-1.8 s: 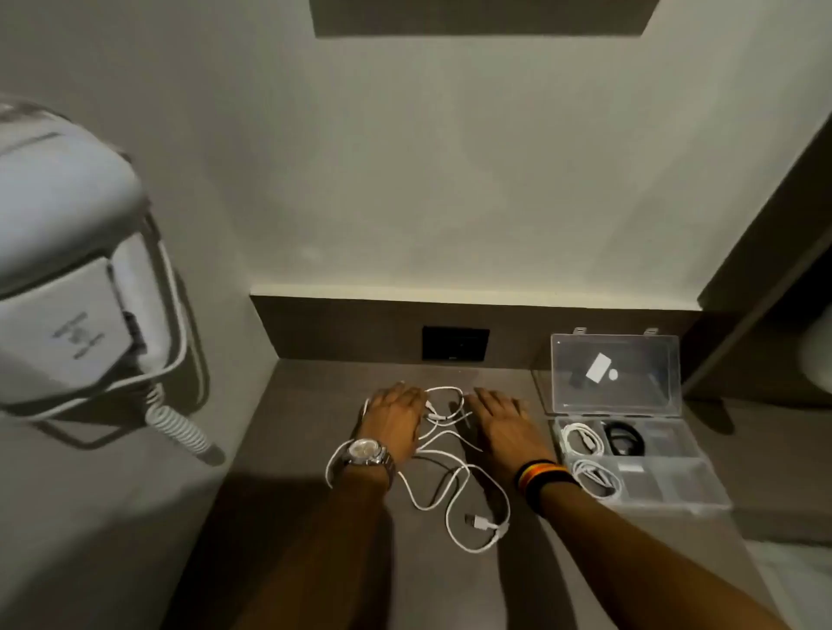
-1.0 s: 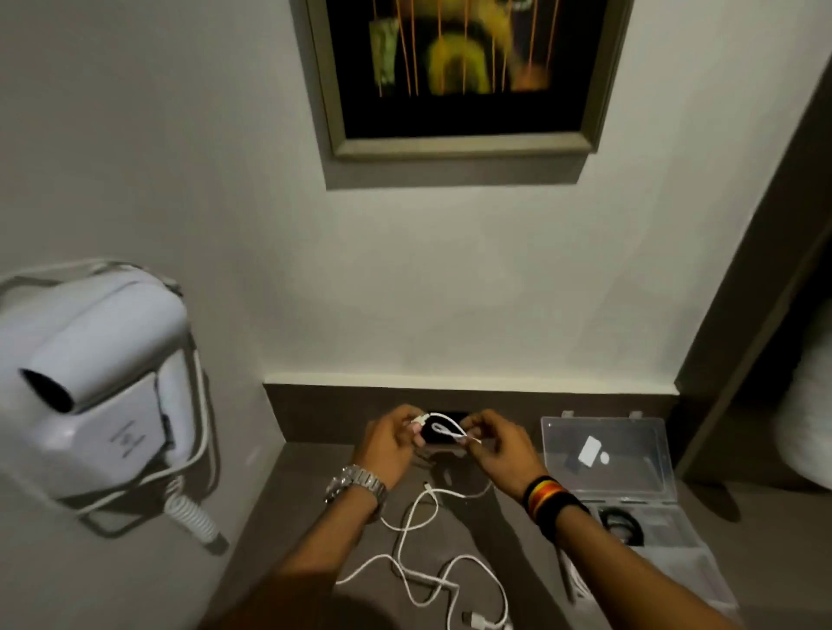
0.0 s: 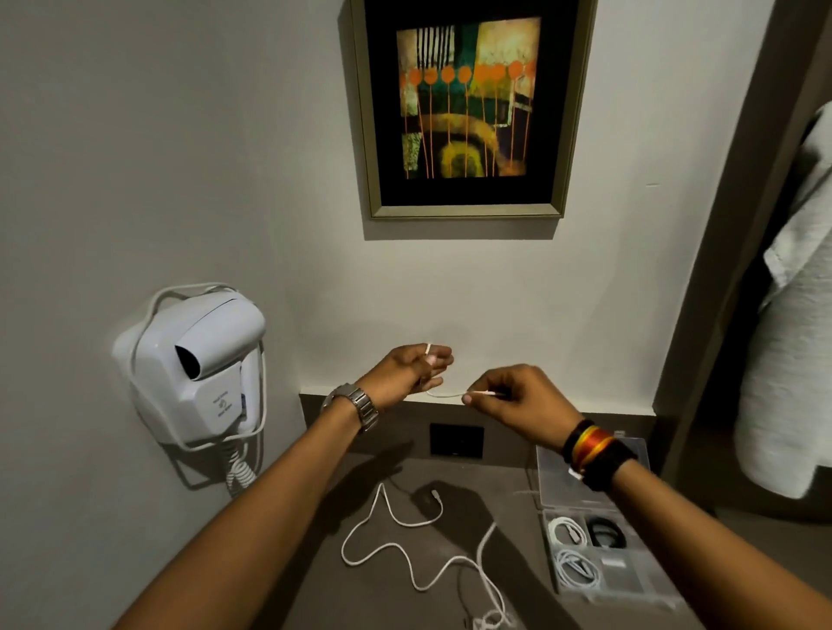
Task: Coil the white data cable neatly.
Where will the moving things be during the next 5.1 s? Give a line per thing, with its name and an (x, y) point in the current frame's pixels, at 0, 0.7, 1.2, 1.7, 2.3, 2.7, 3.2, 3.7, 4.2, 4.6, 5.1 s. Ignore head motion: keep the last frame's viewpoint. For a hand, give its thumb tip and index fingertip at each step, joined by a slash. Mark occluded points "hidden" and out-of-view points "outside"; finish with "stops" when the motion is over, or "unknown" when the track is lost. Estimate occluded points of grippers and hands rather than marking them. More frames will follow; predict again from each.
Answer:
white data cable: (481, 394) (437, 389) (431, 353) (444, 393) (406, 356) (443, 369) (423, 365) (462, 381) (470, 361) (468, 372) (460, 376)
left hand: (435, 359)/(445, 356) (424, 339)/(442, 333) (421, 326)/(440, 329) (437, 369)/(456, 390) (406, 339)/(421, 349) (437, 343)/(458, 360) (419, 350)/(436, 353) (459, 371)/(460, 400) (463, 353)/(471, 376) (451, 349)/(457, 367) (440, 356)/(453, 376)
right hand: (466, 396)/(468, 402) (451, 415)/(442, 418) (463, 359)/(455, 357) (456, 349)/(466, 349) (435, 393)/(437, 397) (466, 346)/(469, 356) (450, 416)/(463, 422) (487, 347)/(476, 347) (483, 354)/(469, 348) (482, 371)/(472, 366) (471, 384)/(472, 370)

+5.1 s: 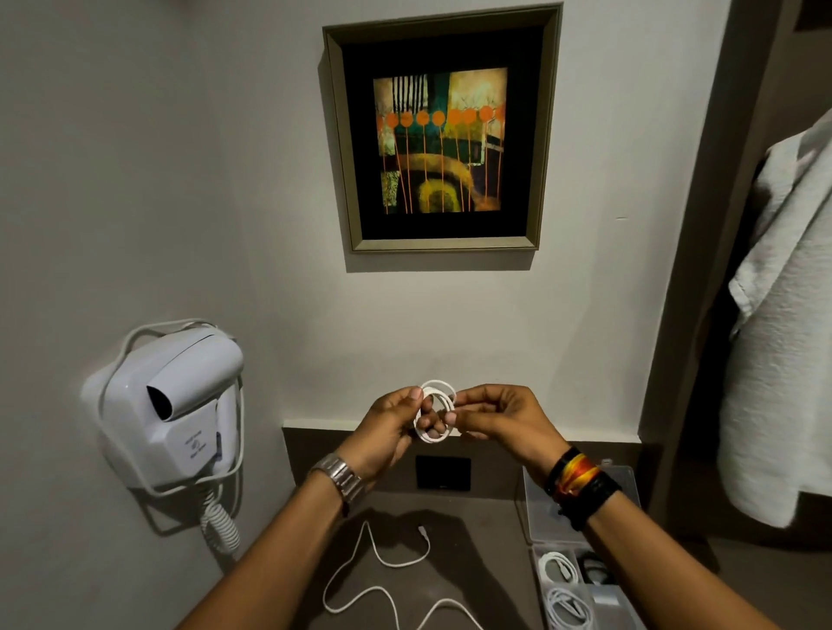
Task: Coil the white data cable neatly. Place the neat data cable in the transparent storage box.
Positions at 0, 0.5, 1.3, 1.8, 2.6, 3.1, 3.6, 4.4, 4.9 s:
white data cable: (435, 412) (432, 417) (416, 424) (452, 466) (609, 573) (614, 601) (616, 610) (613, 611) (607, 617)
left hand: (417, 390)/(430, 412) (417, 400)/(415, 424) (407, 406)/(410, 430) (443, 450)/(441, 469) (583, 577)/(590, 575) (606, 600)/(601, 596) (599, 599)/(588, 584) (590, 597)/(588, 591) outside
right hand: (448, 419)/(449, 404) (444, 422)/(445, 408) (432, 422)/(436, 413) (478, 478)/(475, 477) (631, 588)/(637, 587) (626, 599)/(634, 606) (637, 610)/(635, 600) (629, 614)/(628, 593) outside/(503, 618)

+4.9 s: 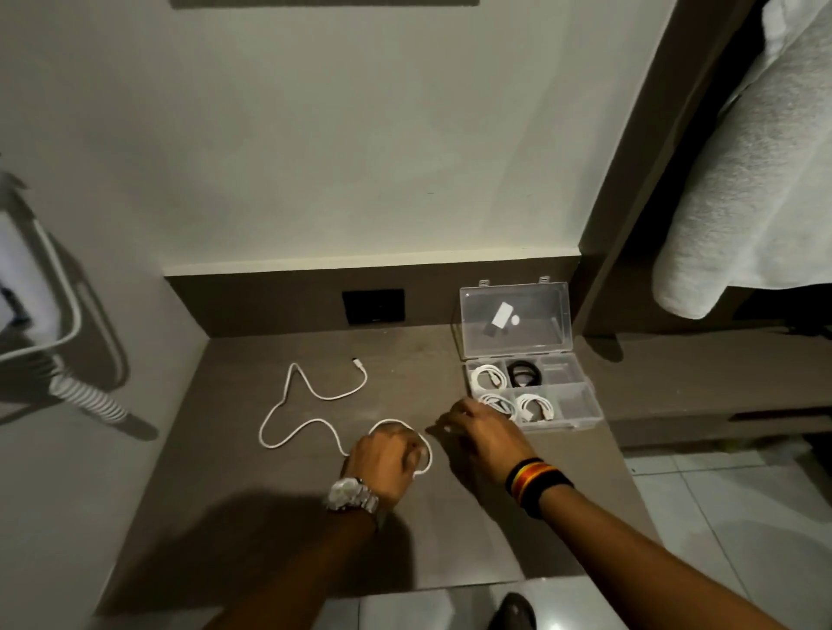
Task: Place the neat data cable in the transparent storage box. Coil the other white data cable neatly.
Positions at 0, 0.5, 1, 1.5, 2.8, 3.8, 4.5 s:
white data cable: (322, 422) (327, 425) (380, 467) (403, 411) (345, 326) (293, 280) (302, 292)
left hand: (420, 448)/(422, 443) (402, 487)/(405, 472) (318, 328)/(343, 339) (368, 324)/(395, 281) (319, 343)/(346, 359) (273, 292)/(293, 243) (286, 300)/(304, 252)
right hand: (453, 440)/(439, 428) (416, 473)/(418, 459) (377, 345)/(373, 360) (388, 274)/(374, 284) (337, 303)/(348, 296) (340, 364)/(346, 384) (336, 343)/(345, 372)

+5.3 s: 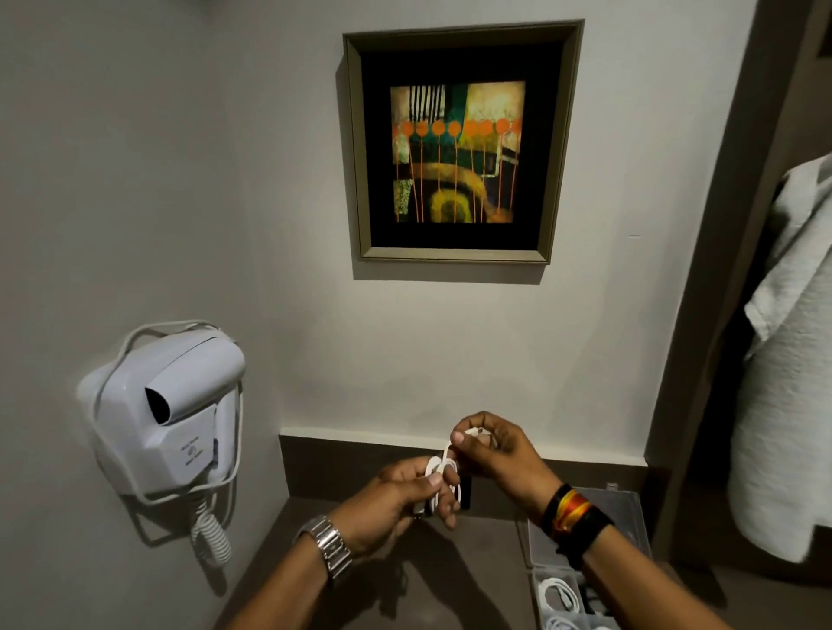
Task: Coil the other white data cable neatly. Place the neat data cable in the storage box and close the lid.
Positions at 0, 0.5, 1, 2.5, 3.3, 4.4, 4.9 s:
white data cable: (443, 478) (448, 498) (433, 500) (405, 493) (479, 560) outside outside
left hand: (446, 475)/(458, 483) (438, 479)/(453, 498) (422, 482)/(440, 498) (391, 467)/(394, 488) (468, 528)/(464, 541) (647, 625)/outside outside
right hand: (451, 437)/(454, 437) (442, 460)/(442, 460) (439, 470)/(434, 471) (421, 488)/(403, 476) (498, 543)/(503, 550) (675, 626)/(684, 628) (680, 626)/outside

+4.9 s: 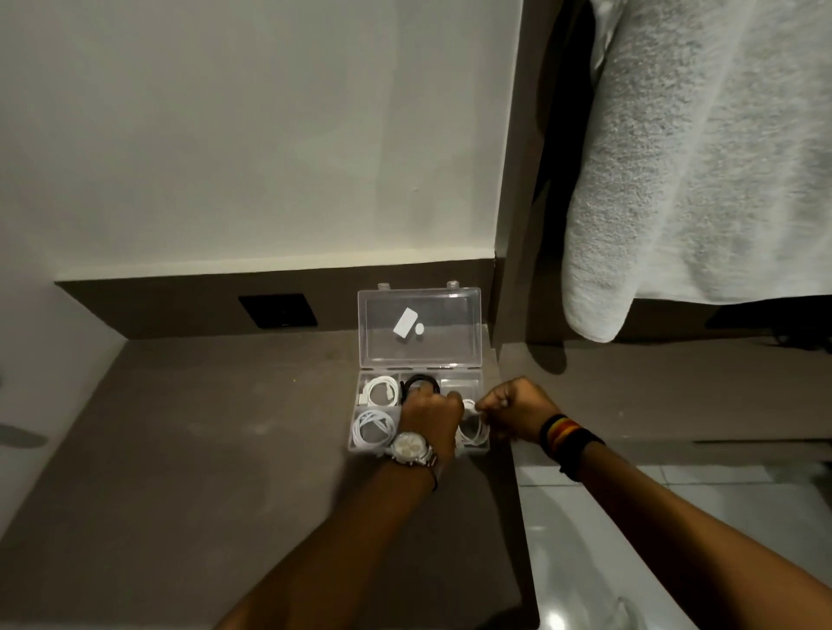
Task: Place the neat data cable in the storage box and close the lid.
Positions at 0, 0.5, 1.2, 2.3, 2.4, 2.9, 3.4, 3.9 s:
transparent plastic storage box: (420, 372) (420, 372) (420, 372) (413, 392) (409, 406) (414, 410) (419, 409) (426, 369)
left hand: (447, 458)/(444, 439) (434, 443)/(431, 439) (438, 422)/(435, 415) (364, 355)/(361, 330) (355, 378)/(365, 350) (370, 448)/(387, 413) (368, 444)/(390, 413) (386, 420)/(397, 377)
right hand: (487, 406)/(483, 418) (477, 424)/(480, 423) (473, 423)/(474, 408) (461, 355)/(480, 320) (461, 387)/(461, 349) (448, 470)/(452, 426) (464, 474)/(461, 432) (468, 425)/(465, 386)

